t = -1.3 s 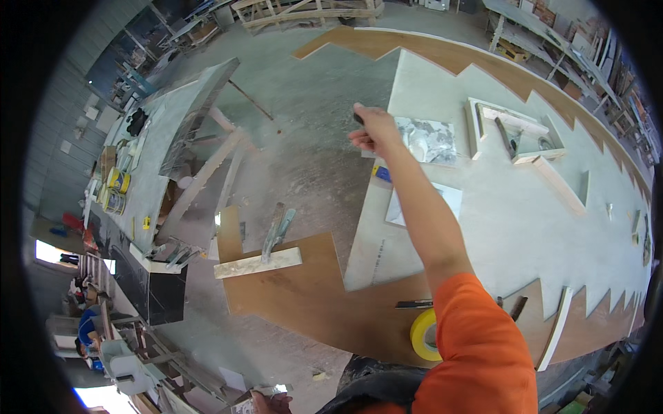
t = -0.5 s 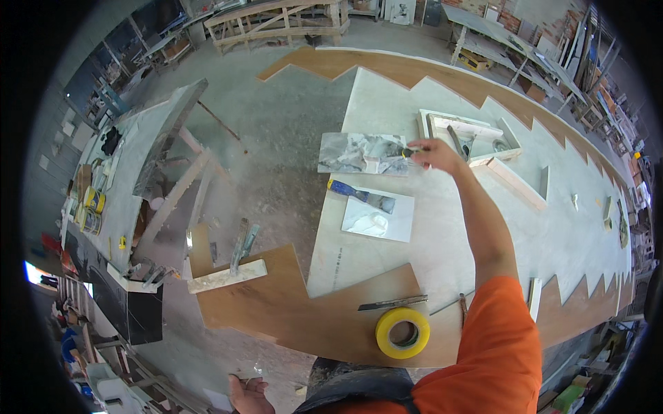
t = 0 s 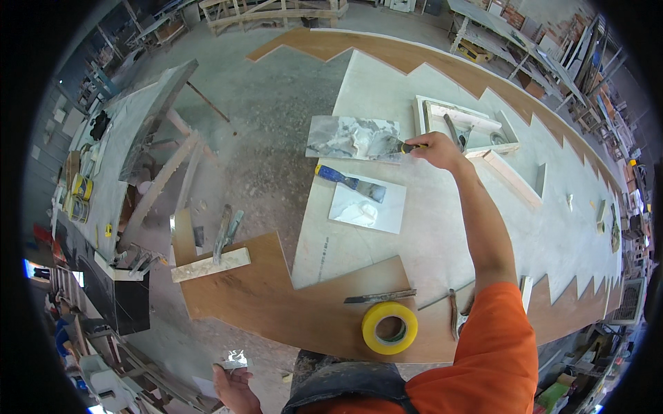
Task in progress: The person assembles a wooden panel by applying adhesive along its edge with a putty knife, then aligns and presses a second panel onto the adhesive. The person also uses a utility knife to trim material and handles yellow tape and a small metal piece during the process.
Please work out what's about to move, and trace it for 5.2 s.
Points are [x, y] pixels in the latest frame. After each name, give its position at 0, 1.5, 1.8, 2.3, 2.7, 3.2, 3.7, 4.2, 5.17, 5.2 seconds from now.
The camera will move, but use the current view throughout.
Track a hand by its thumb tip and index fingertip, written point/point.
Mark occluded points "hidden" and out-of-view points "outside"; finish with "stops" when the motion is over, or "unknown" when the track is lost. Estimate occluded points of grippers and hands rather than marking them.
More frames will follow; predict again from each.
wide putty knife with black and yellow handle: [399, 147] [220, 315] [218, 312] [222, 304] [225, 297] [218, 285] [432, 204] [407, 158] [408, 164] [408, 164]
narrow putty knife with blue handle: [350, 182] [350, 182] [350, 182] [350, 182] [350, 182] [350, 182] [350, 182] [350, 182] [421, 208] [423, 215]
small wood-grain strip with clear tape: [234, 363] [230, 387] [234, 386] [237, 386] [239, 385] [241, 387] [230, 374] [242, 375] [247, 368] [246, 368]
left hand: [215, 367]/[222, 359] [221, 390]/[226, 381] [225, 389]/[229, 379] [228, 389]/[233, 379] [230, 388]/[234, 378] [231, 390]/[234, 380] [222, 376]/[222, 365] [232, 379]/[230, 366] [238, 370]/[239, 360] [238, 370]/[239, 359]
right hand: [415, 155]/[409, 145] [233, 317]/[221, 308] [232, 312]/[217, 305] [237, 306]/[222, 299] [240, 300]/[224, 292] [235, 296]/[221, 288] [437, 221]/[444, 213] [413, 169]/[417, 161] [432, 227]/[427, 208] [433, 231]/[430, 212]

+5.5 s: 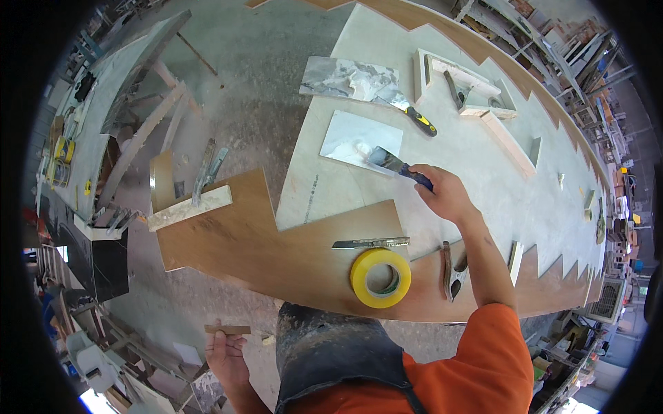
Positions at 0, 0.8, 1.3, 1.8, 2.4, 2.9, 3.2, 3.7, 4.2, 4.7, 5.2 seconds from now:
narrow putty knife with blue handle: [402, 168] [303, 219] [202, 270] [195, 258] [192, 264] [198, 259] [194, 254] [193, 259] [349, 183] [393, 175] [331, 224]
small wood-grain strip with clear tape: [228, 329] [224, 349] [218, 365] [224, 363] [223, 362] [225, 361] [225, 361] [222, 362] [206, 343] [198, 325] [147, 299]
left hand: [217, 332]/[218, 319] [214, 354]/[216, 342] [211, 369]/[215, 359] [216, 366]/[219, 356] [215, 366]/[219, 355] [216, 365]/[221, 354] [216, 365]/[221, 354] [213, 366]/[217, 355] [197, 347]/[199, 333] [189, 330]/[190, 313] [136, 300]/[138, 285]
right hand: [420, 188]/[414, 167] [340, 220]/[328, 213] [231, 266]/[217, 255] [222, 247]/[205, 243] [220, 253]/[203, 249] [223, 248]/[208, 242] [220, 243]/[205, 238] [220, 249]/[205, 244] [376, 203]/[380, 181] [403, 193]/[404, 179] [357, 247]/[355, 226]

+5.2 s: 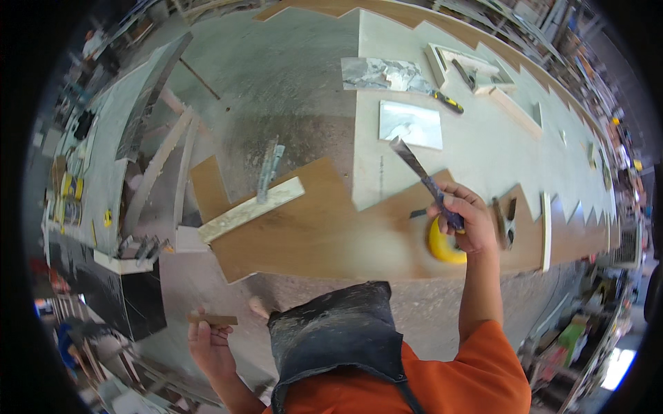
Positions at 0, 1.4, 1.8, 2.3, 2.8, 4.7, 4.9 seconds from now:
narrow putty knife with blue handle: [427, 181] [224, 327] [223, 329] [323, 318] [427, 158] hidden hidden
small wood-grain strip with clear tape: [213, 320] [153, 296] [156, 294] [182, 284] [228, 312] [250, 322] [250, 324]
left hand: [200, 323]/[199, 306] [145, 294]/[152, 282] [148, 292]/[156, 281] [172, 282]/[181, 269] [217, 313]/[219, 302] [240, 330]/[242, 326] [242, 332]/[244, 328]
right hand: [448, 199]/[436, 186] [228, 321]/[235, 307] [227, 328]/[234, 314] [345, 327]/[345, 307] [436, 160]/[431, 164] [258, 271]/[246, 256] [243, 280]/[230, 261]

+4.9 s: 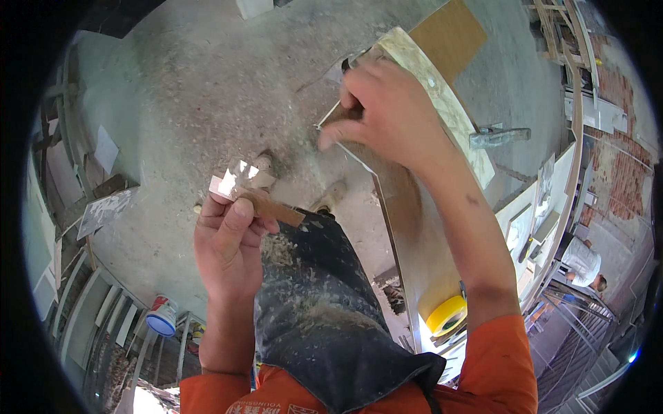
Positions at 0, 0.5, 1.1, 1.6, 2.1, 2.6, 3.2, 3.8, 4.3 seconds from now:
small wood-grain strip with clear tape: [265, 204] [270, 213] [335, 175] [341, 156] [339, 156] [340, 155] [343, 157] [343, 153] [343, 150]
left hand: [239, 203]/[242, 191] [246, 210]/[249, 192] [324, 169]/[323, 162] [329, 155]/[331, 150] [325, 152]/[326, 151] [329, 150]/[327, 148] [334, 145]/[332, 144] [335, 144]/[333, 142] [337, 142]/[337, 135]
right hand: [328, 136]/[358, 101] [379, 309]/[397, 295] [401, 216]/[406, 193] [371, 153]/[375, 148] [364, 156]/[376, 150] stops

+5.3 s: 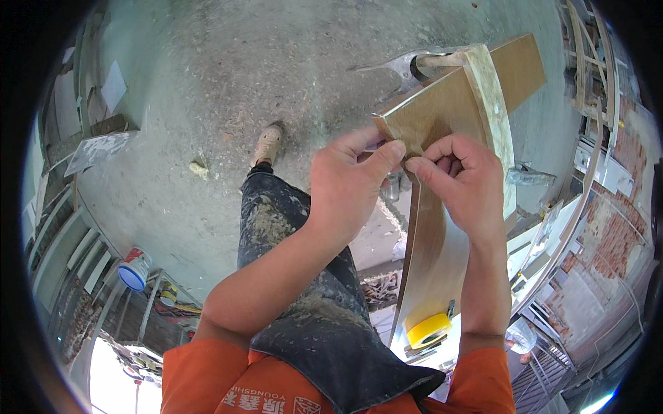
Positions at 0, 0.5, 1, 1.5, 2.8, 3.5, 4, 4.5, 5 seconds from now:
small wood-grain strip with clear tape: [397, 148] [398, 148] [396, 149] [395, 146] [399, 135] [403, 141] [408, 148] [406, 149] [398, 149]
left hand: [398, 148]/[395, 139] [397, 147]/[398, 143] [398, 146]/[401, 141] [394, 140]/[397, 135] [406, 147]/[405, 136] [406, 150]/[406, 141] [409, 154]/[408, 147] [406, 151]/[406, 150] [409, 146]/[406, 138]
right hand: [415, 166]/[430, 164] [414, 167]/[429, 164] [415, 166]/[428, 166] [419, 162]/[430, 162] [421, 154]/[426, 151] [422, 156]/[429, 155] [427, 161]/[433, 159] [426, 161]/[433, 161] [434, 147]/[450, 153]

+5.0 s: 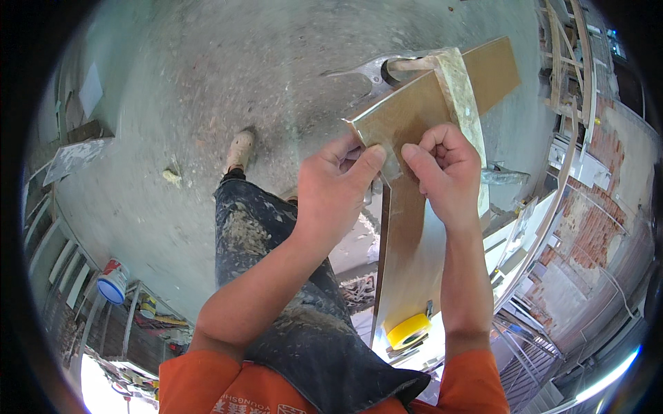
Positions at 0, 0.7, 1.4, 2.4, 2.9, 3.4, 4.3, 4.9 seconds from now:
small wood-grain strip with clear tape: [369, 153] [366, 152] [359, 145] [463, 366] [463, 366] hidden hidden hidden
yellow tape roll: [409, 331] [409, 331] [409, 331] [405, 319] [428, 370] [435, 401] outside outside
left hand: [380, 150]/[377, 142] [394, 160]/[367, 137] [396, 160]/[369, 139] outside outside outside outside outside
right hand: [405, 151]/[421, 156] [418, 133]/[432, 146] [423, 130]/[435, 144] [378, 331]/[400, 330] [418, 392]/[427, 373] outside/[439, 405] outside outside

